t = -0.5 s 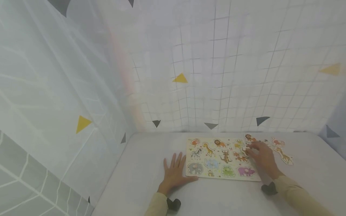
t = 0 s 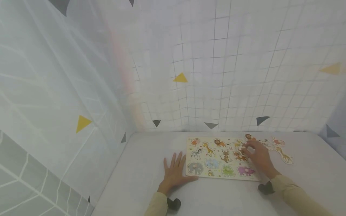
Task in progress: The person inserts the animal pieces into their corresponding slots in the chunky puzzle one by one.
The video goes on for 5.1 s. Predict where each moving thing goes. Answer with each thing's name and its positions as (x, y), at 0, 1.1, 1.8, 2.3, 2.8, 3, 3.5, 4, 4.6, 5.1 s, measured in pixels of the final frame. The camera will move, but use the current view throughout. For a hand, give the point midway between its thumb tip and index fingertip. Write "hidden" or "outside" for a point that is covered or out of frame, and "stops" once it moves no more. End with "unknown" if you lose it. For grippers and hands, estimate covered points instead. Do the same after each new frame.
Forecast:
brown kangaroo puzzle piece: (241, 152) (230, 153) (226, 156) stops
right hand: (247, 148) (236, 152) (231, 155) (230, 156) (229, 156) (229, 156) (229, 156) (229, 156) (231, 156) (244, 153)

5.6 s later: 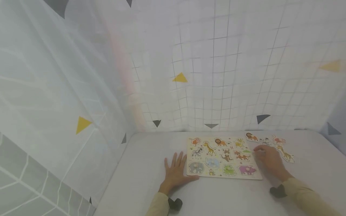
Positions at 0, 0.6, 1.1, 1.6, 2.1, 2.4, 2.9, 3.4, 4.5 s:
yellow giraffe puzzle piece: (286, 155) (283, 152) (280, 150) (280, 149) (281, 149) (281, 149) (280, 150) (279, 154) (260, 151)
right hand: (260, 152) (276, 150) (286, 153) (289, 155) (293, 154) (293, 155) (293, 155) (289, 153) (266, 149)

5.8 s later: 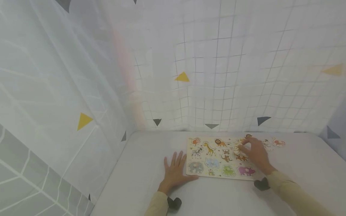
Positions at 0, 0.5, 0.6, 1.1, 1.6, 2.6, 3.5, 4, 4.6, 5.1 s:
yellow giraffe puzzle piece: (240, 148) (229, 150) (227, 149) (220, 150) (217, 150) (211, 149) stops
right hand: (245, 146) (234, 147) (233, 147) (226, 146) (221, 146) (215, 145) (214, 145) stops

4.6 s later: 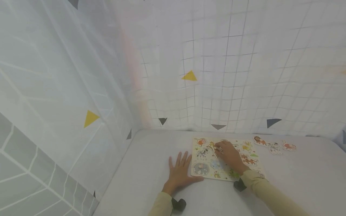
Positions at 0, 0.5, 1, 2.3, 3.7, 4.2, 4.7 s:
right hand: (219, 148) (219, 149) (219, 149) (243, 144) (257, 141) (260, 142) (263, 144)

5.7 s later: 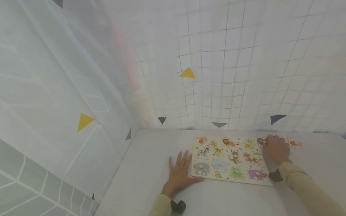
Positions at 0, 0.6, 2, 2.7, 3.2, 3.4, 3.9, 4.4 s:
lion puzzle piece: (262, 142) (261, 139) (234, 139) (229, 141) stops
right hand: (271, 143) (267, 140) (240, 139) (235, 141) stops

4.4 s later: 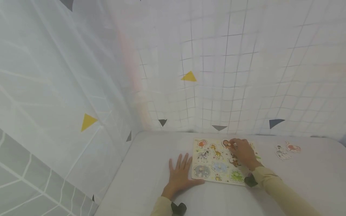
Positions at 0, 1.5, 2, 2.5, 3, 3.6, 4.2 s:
right hand: (233, 145) (240, 147) (250, 150) (267, 150) (284, 152) (287, 152) (288, 152)

